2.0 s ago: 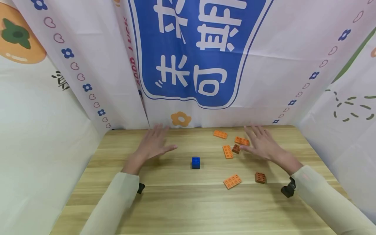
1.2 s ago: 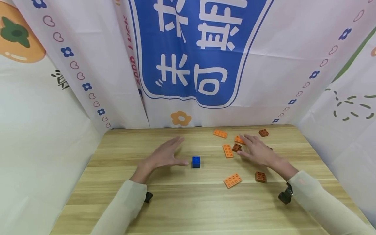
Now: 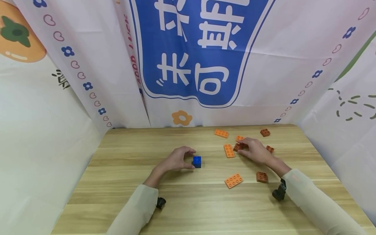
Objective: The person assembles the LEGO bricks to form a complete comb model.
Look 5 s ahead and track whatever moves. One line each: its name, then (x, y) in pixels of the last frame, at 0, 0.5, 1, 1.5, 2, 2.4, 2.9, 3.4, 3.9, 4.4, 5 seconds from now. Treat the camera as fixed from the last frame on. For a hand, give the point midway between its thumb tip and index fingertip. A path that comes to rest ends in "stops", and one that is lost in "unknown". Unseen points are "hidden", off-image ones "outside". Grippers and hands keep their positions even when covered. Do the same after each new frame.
brown square LEGO brick: (237, 148) (237, 148) (238, 146) (235, 145) (229, 147) (223, 148) (214, 151) (207, 153) (201, 155) (200, 157) (198, 158)
right hand: (232, 146) (232, 146) (232, 145) (229, 145) (224, 146) (217, 148) (209, 151) (201, 153) (196, 156) (193, 157) (192, 158)

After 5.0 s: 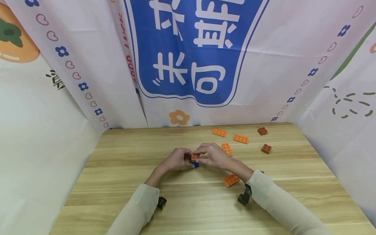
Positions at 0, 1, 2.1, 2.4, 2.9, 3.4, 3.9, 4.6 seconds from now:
right hand: (190, 157) (189, 157) (199, 157) (205, 160) (213, 166) (220, 177) stops

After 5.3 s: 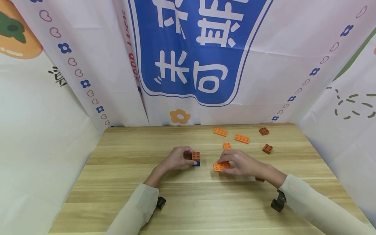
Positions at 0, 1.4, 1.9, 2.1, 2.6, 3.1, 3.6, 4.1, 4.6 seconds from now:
orange 2x4 LEGO plate: (222, 166) (207, 155) (203, 154) stops
right hand: (214, 168) (199, 157) (194, 156) (193, 156) (191, 155) (191, 154) (191, 155) (192, 155) (205, 153)

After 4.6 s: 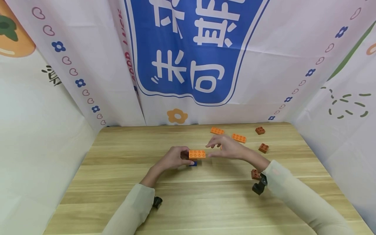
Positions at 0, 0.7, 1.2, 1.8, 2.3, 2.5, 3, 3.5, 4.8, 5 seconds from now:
brown square LEGO brick: (256, 174) (256, 174) (256, 174) (256, 174) (256, 174) (256, 174) (254, 174) (249, 171) (228, 159) (224, 158)
right hand: (202, 152) (222, 156) (236, 160) (247, 168) (249, 173) (249, 174) (247, 175) (243, 172) (223, 160) (219, 158)

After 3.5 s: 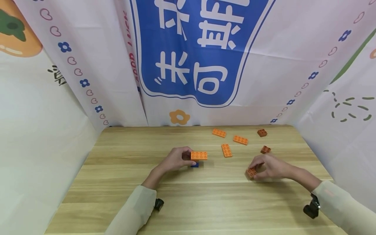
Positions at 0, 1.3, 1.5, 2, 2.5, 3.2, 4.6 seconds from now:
brown square LEGO brick: (251, 173) (230, 160) (226, 159) (217, 157) (209, 154) (200, 153) (196, 152)
right hand: (245, 174) (225, 161) (221, 160) (211, 158) (204, 156) (194, 155) (189, 154)

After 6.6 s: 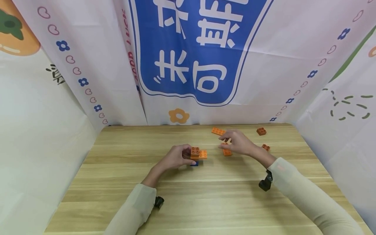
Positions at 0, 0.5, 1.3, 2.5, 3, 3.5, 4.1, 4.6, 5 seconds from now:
orange 2x4 LEGO plate: (226, 149) (226, 149) (226, 149) (224, 147) (225, 145) (223, 144) (216, 144) (210, 145) (204, 147)
right hand: (214, 143) (217, 145) (218, 146) (217, 147) (218, 145) (215, 145) (207, 145) (201, 147) (196, 149)

